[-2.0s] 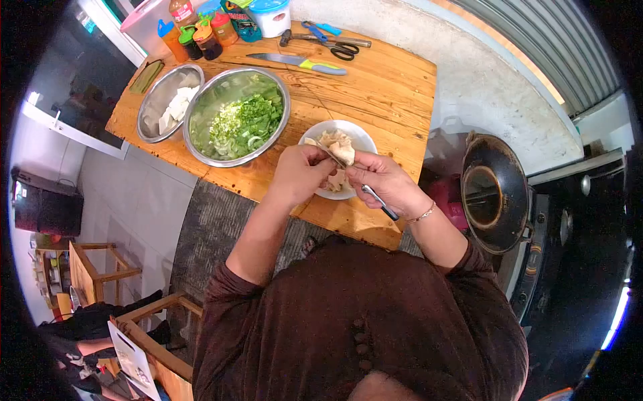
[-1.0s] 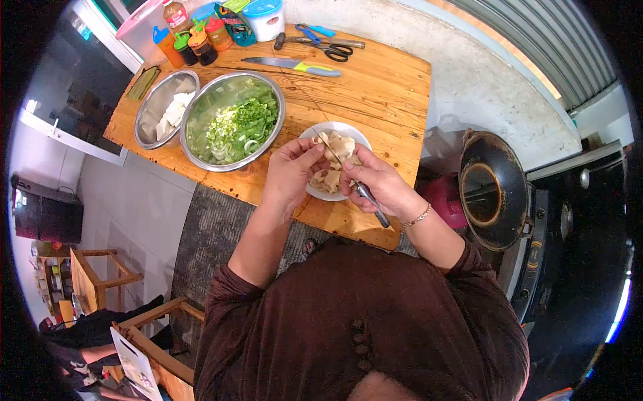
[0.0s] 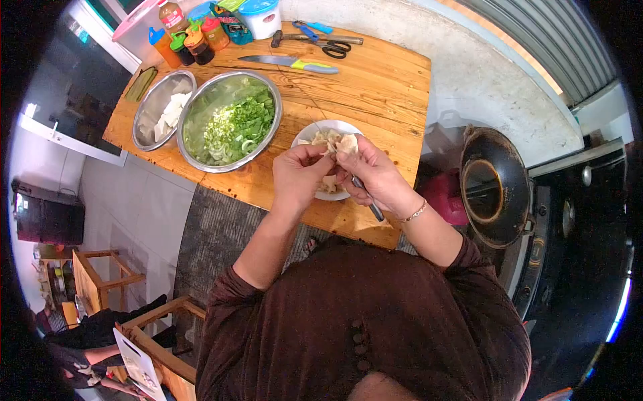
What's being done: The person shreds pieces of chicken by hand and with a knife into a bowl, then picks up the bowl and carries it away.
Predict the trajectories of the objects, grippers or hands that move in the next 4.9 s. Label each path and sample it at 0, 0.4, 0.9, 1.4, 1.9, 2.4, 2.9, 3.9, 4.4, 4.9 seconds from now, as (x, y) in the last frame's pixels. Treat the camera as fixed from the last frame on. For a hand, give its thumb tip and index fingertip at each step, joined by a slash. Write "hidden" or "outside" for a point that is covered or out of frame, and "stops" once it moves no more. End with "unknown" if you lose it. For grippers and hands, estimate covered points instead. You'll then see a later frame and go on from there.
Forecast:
black-handled knife: (354, 177) (352, 180) (351, 182) (354, 180) (369, 165) (347, 160) (347, 144) (342, 159) (366, 114) (365, 128)
left hand: (331, 154)/(329, 150) (321, 150)/(318, 140) (322, 152)/(318, 149) (326, 156)/(323, 149) (317, 159)/(320, 149) (339, 173)/(339, 160) (329, 173)/(325, 162) (337, 182)/(336, 172) (344, 183)/(339, 168) (337, 178)/(335, 166)
right hand: (341, 154)/(336, 149) (343, 165)/(330, 149) (340, 165)/(332, 151) (343, 157)/(341, 154) (354, 154)/(343, 153) (355, 178)/(356, 160) (345, 164)/(346, 146) (350, 173)/(347, 155) (352, 145)/(350, 126) (346, 139)/(345, 132)

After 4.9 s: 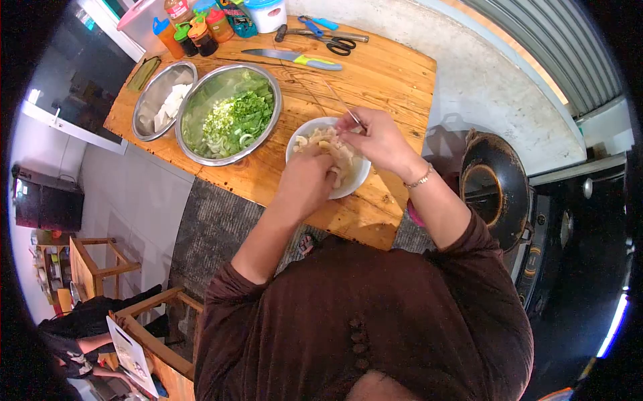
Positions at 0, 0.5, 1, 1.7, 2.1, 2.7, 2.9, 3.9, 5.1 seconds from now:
black-handled knife: (364, 127) (351, 156) (332, 153) (355, 127) (353, 126) (358, 135) (353, 140) (359, 150) (361, 147)
piece of chicken: hidden (324, 165) (318, 164) (328, 153) (328, 153) (327, 157) (328, 152) (327, 146) (329, 145)
left hand: (333, 177)/(332, 165) (316, 160)/(318, 150) (308, 161)/(305, 152) (327, 166)/(326, 140) (332, 159)/(330, 146) (320, 151)/(325, 150) (324, 157)/(327, 155) (326, 152)/(329, 139) (317, 159)/(316, 155)
right hand: (344, 138)/(343, 131) (345, 178)/(346, 162) (342, 168)/(341, 155) (341, 151)/(345, 148) (329, 146)/(330, 143) (331, 147)/(335, 148) (327, 150)/(335, 149) (330, 161)/(332, 151) (340, 158)/(342, 156)

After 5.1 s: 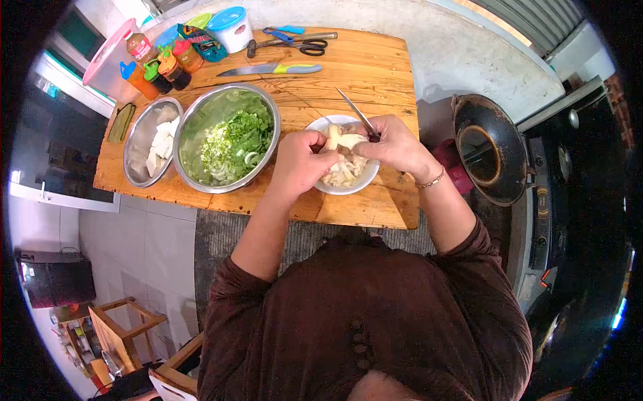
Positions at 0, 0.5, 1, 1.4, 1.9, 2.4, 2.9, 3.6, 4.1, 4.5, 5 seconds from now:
black-handled knife: (373, 133) (391, 127) (374, 127) (372, 142) (381, 137) (372, 131) (347, 145) (353, 128) (357, 134) (356, 125) (368, 132)
piece of chicken: (342, 140) (347, 148) (343, 139) (341, 147) (350, 156) (340, 144) (334, 148) (336, 145) (331, 143) (334, 135) (338, 142)
left hand: (333, 156)/(330, 153) (318, 164)/(315, 159) (330, 148)/(327, 141) (331, 149)/(330, 142) (355, 163)/(354, 147) (335, 148)/(332, 146) (338, 148)/(338, 145) (334, 145)/(334, 143) (329, 143)/(328, 137) (329, 138)/(325, 130) (330, 151)/(326, 143)
right hand: (356, 149)/(357, 147) (376, 143)/(380, 143) (354, 144)/(356, 142) (372, 156)/(375, 149) (367, 156)/(367, 150) (356, 115)/(348, 119) (338, 149)/(350, 142) (337, 119)/(348, 134) (336, 150)/(341, 148) (338, 144)/(336, 142) (362, 154)/(362, 141)

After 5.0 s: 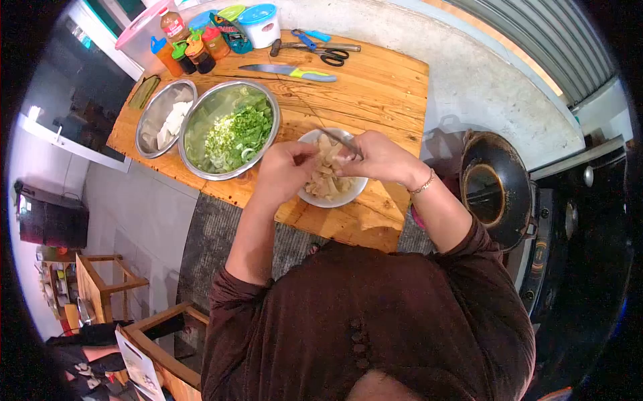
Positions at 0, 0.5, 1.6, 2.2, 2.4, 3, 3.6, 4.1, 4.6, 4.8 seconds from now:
black-handled knife: (356, 151) (339, 154) (354, 142) (343, 169) (340, 165) (336, 164) (335, 161) (345, 153) (344, 162) (344, 165)
left hand: (316, 163)/(315, 154) (325, 159)/(326, 149) (319, 152)/(316, 137) (313, 147)/(312, 137) (314, 147)/(311, 141) (316, 146)/(314, 143) (314, 147)/(315, 146) (324, 148)/(323, 146) (328, 154)/(328, 148) (323, 153)/(324, 152)
right hand: (343, 172)/(349, 160) (334, 164)/(322, 150) (341, 127)/(335, 140) (335, 156)/(321, 145) (332, 157)/(321, 147) (328, 152)/(321, 149) (325, 148)/(321, 147) (339, 129)/(339, 139) (332, 145)/(336, 151) (335, 144)/(338, 153)

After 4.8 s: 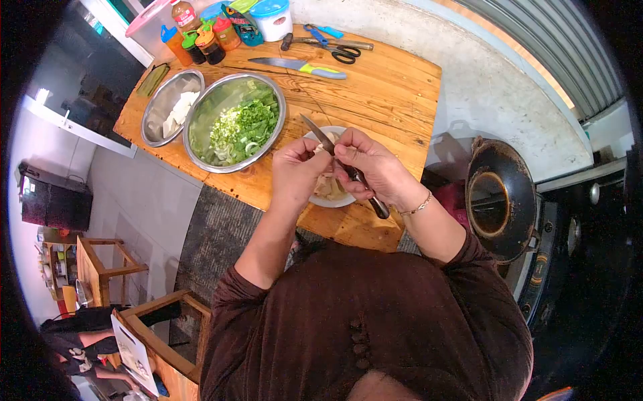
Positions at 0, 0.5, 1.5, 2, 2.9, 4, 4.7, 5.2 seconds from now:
black-handled knife: (347, 166) (362, 171) (348, 152) (374, 157) (380, 155) (362, 146) (369, 170) (370, 167)
piece of chicken: hidden hidden (330, 157) (346, 157) (342, 159) (341, 153) hidden hidden
left hand: (327, 153)/(327, 152) (312, 169)/(315, 155) (314, 152)/(315, 144) (332, 162)/(341, 150) (331, 168)/(331, 160) (335, 153)/(332, 140) (320, 169)/(332, 163) (333, 160)/(330, 156)
right hand: (339, 145)/(342, 155) (349, 154)/(345, 160) (341, 171)/(340, 157) (348, 164)/(349, 161) (360, 168)/(353, 158) (346, 152)/(340, 144) (355, 177)/(348, 165) (354, 173)/(354, 167)

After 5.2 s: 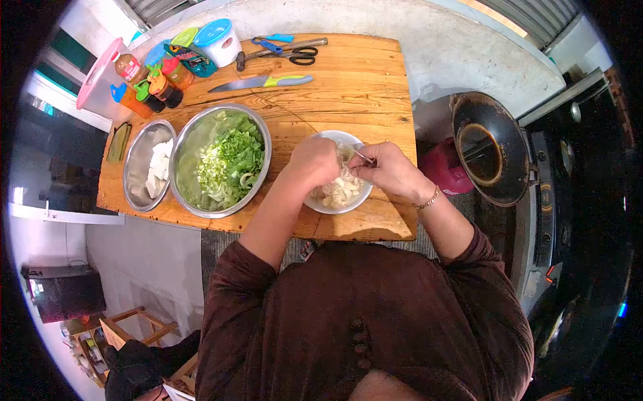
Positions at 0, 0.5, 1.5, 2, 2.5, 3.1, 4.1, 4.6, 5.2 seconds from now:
black-handled knife: (370, 161) (378, 162) (365, 159) (370, 156) (367, 152) (356, 183) (354, 170) (357, 172) (371, 183)
piece of chicken: hidden hidden (337, 161) (338, 162) (337, 156) (320, 143) (330, 148) (336, 160) hidden
left hand: (331, 165)/(326, 163) (342, 175)/(336, 162) (342, 187)/(336, 164) (327, 164)/(331, 152) (336, 154)/(335, 145) (316, 145)/(314, 139) (321, 150)/(321, 146) (331, 155)/(328, 152) (327, 163)/(324, 154)
right hand: (357, 172)/(354, 165) (363, 169)/(359, 164) (345, 169)/(344, 164) (351, 169)/(349, 163) (341, 159)/(339, 153) (339, 163)/(327, 147) (345, 147)/(342, 147) (353, 152)/(347, 154) (358, 160)/(350, 171)

